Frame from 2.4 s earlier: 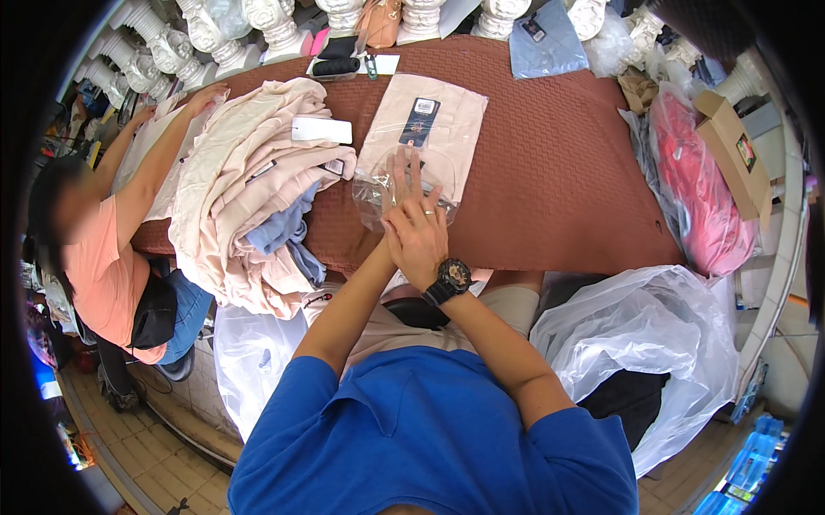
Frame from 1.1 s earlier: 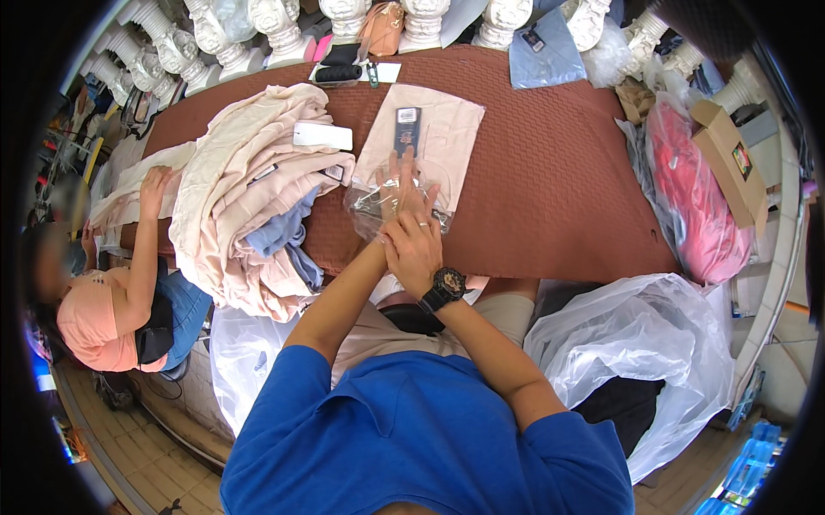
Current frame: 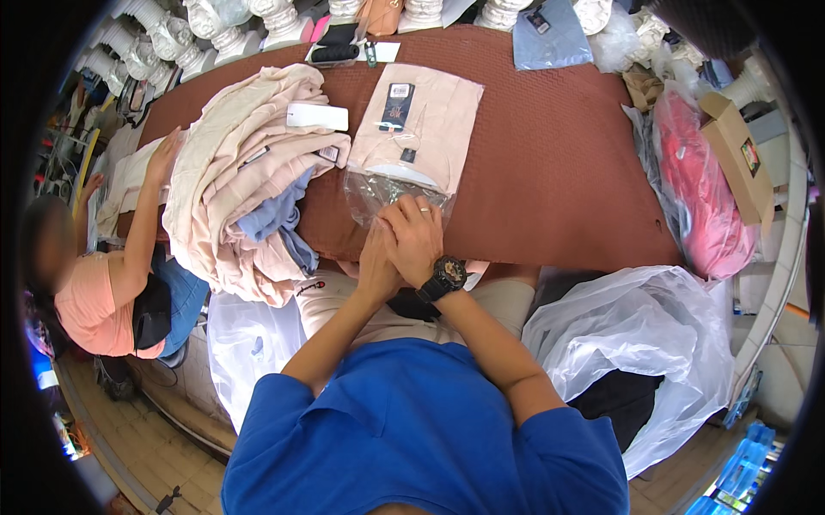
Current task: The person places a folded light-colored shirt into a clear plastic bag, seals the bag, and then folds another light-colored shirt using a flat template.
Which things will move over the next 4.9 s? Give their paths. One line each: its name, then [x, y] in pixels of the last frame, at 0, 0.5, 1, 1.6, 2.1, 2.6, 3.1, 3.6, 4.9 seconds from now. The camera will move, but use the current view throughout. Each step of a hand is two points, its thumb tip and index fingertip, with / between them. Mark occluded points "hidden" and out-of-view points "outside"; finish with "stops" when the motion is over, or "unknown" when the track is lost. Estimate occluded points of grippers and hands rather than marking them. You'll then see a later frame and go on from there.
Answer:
folded pale pink shirt in clear plastic bag: [412, 139] [412, 145] [403, 162] [403, 174] [387, 88] [472, 64] [435, 164] [434, 165] [436, 155]
left hand: [410, 241]/[394, 208] [347, 234]/[344, 227] [330, 257]/[322, 249] [323, 198]/[319, 189] [345, 106]/[299, 71] [407, 46]/[408, 40] [391, 228]/[396, 221] [389, 229]/[391, 225] [382, 203]/[384, 205]
right hand: [384, 220]/[386, 217] [393, 243]/[393, 235] [480, 217]/[492, 210] [353, 190]/[342, 187] outside [539, 60]/[537, 56] [497, 230]/[489, 221] [495, 225]/[492, 220] [494, 194]/[495, 197]

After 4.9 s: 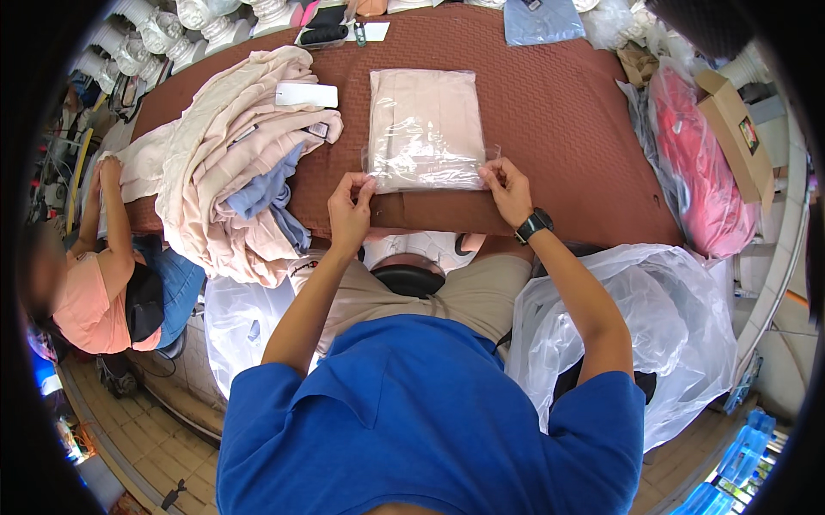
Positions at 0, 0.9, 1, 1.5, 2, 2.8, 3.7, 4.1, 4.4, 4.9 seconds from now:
left hand: [372, 179]/[374, 180] [372, 159]/[367, 166] [372, 159]/[367, 166] [374, 157]/[368, 166] [365, 157]/[359, 164] [423, 149]/[422, 114] unknown
right hand: [486, 167]/[487, 170] [484, 150]/[489, 160] [485, 149]/[489, 159] [481, 150]/[490, 153] [496, 147]/[503, 146] [431, 139]/[438, 109] stops

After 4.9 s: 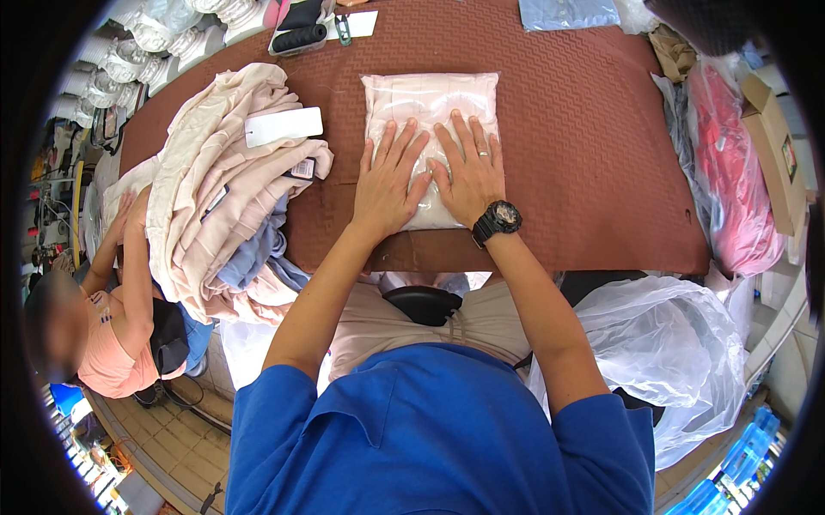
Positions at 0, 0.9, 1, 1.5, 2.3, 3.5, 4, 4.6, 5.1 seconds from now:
folded pale pink shirt in clear plastic bag: hidden [430, 152] [430, 156] [427, 152] [431, 156] [430, 149] [426, 154] [446, 169] [421, 155]

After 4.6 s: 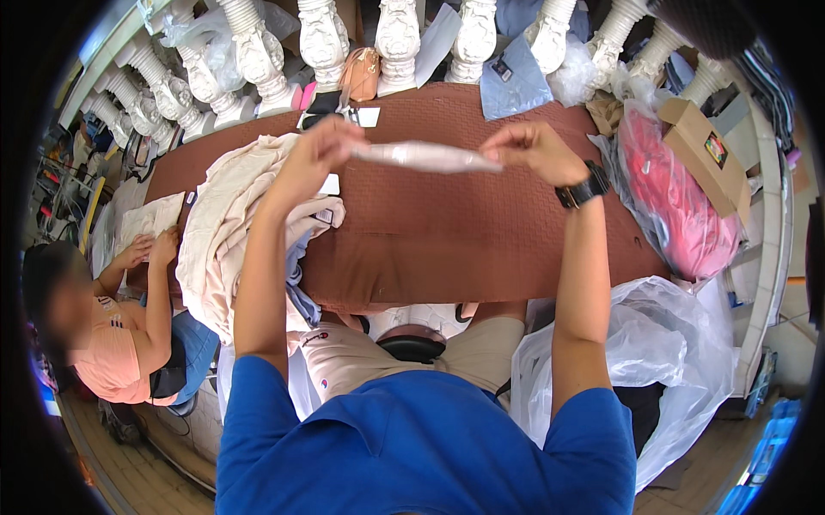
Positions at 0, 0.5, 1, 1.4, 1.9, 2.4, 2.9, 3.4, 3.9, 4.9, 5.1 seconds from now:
folded pale pink shirt in clear plastic bag: [425, 157] [415, 200] [417, 200] [421, 200] [513, 104] [539, 77] [527, 60] [511, 73] stops
loose pale pink shirt: hidden hidden hidden hidden hidden hidden hidden hidden [222, 208] [326, 126] [380, 121]
left hand: [349, 150]/[362, 136] [413, 212]/[416, 188] [417, 213]/[418, 189] [373, 225]/[362, 204] [377, 266]/[369, 247] [378, 275]/[369, 259] [379, 274]/[371, 259] [380, 268]/[373, 255] [215, 224]/[215, 232] [134, 26]/[150, 12] unknown
right hand: [490, 155]/[487, 152] [422, 206]/[424, 184] [424, 211]/[428, 188] [442, 209]/[452, 209] [538, 100]/[550, 90] [562, 65]/[566, 60] [544, 44]/[563, 41] [395, 150]/[397, 131] [265, 196]/[256, 172] [517, 3]/outside [544, 19]/outside

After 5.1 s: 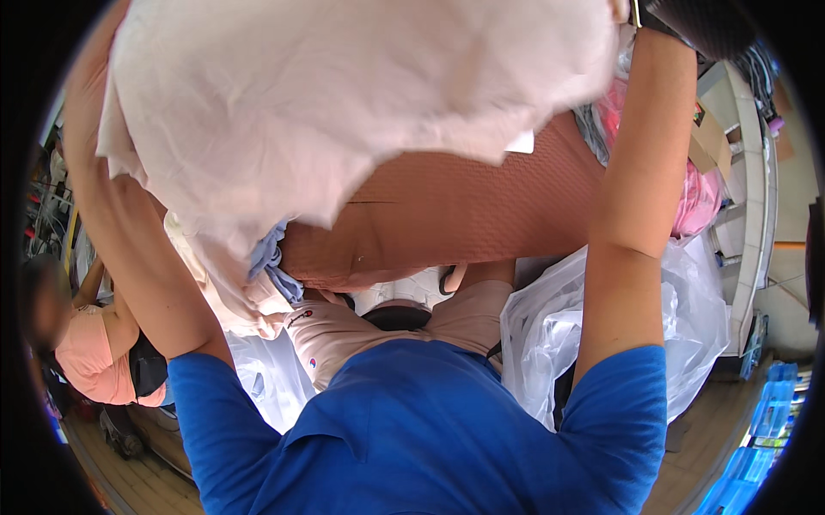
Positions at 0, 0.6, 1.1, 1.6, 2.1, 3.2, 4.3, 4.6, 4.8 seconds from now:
loose pale pink shirt: [342, 90] [411, 188] [403, 189] [406, 188] [407, 182] [407, 182] [408, 184] [404, 183] [413, 186]
pile of pale pink and blue shirts: [239, 283] [239, 283] [239, 283] [239, 283] [216, 233] [202, 232] [205, 245] stops
right hand: outside [461, 155]/[450, 135] [445, 159]/[434, 143] [480, 143]/[476, 134] [283, 211]/[292, 231] [250, 228]/[245, 235] [488, 139]/[484, 121] [501, 132]/[500, 131] [525, 99]/[526, 99]

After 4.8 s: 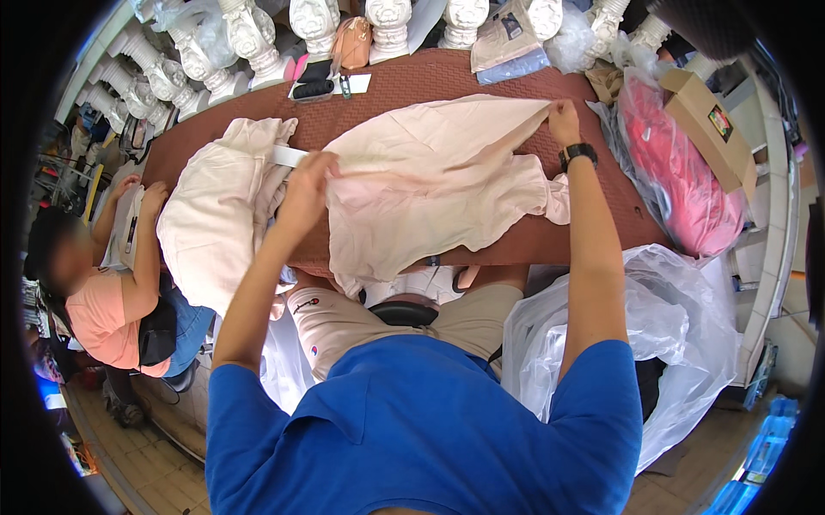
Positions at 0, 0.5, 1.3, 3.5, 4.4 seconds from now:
loose pale pink shirt: [432, 183] [429, 180] [395, 190] [345, 101] [435, 166]
left hand: [320, 180]/[339, 168] [289, 146]/[296, 142] [280, 58]/[301, 43] unknown
right hand: [553, 103]/[554, 103] [554, 64]/[557, 57] [427, 72]/[432, 51] unknown

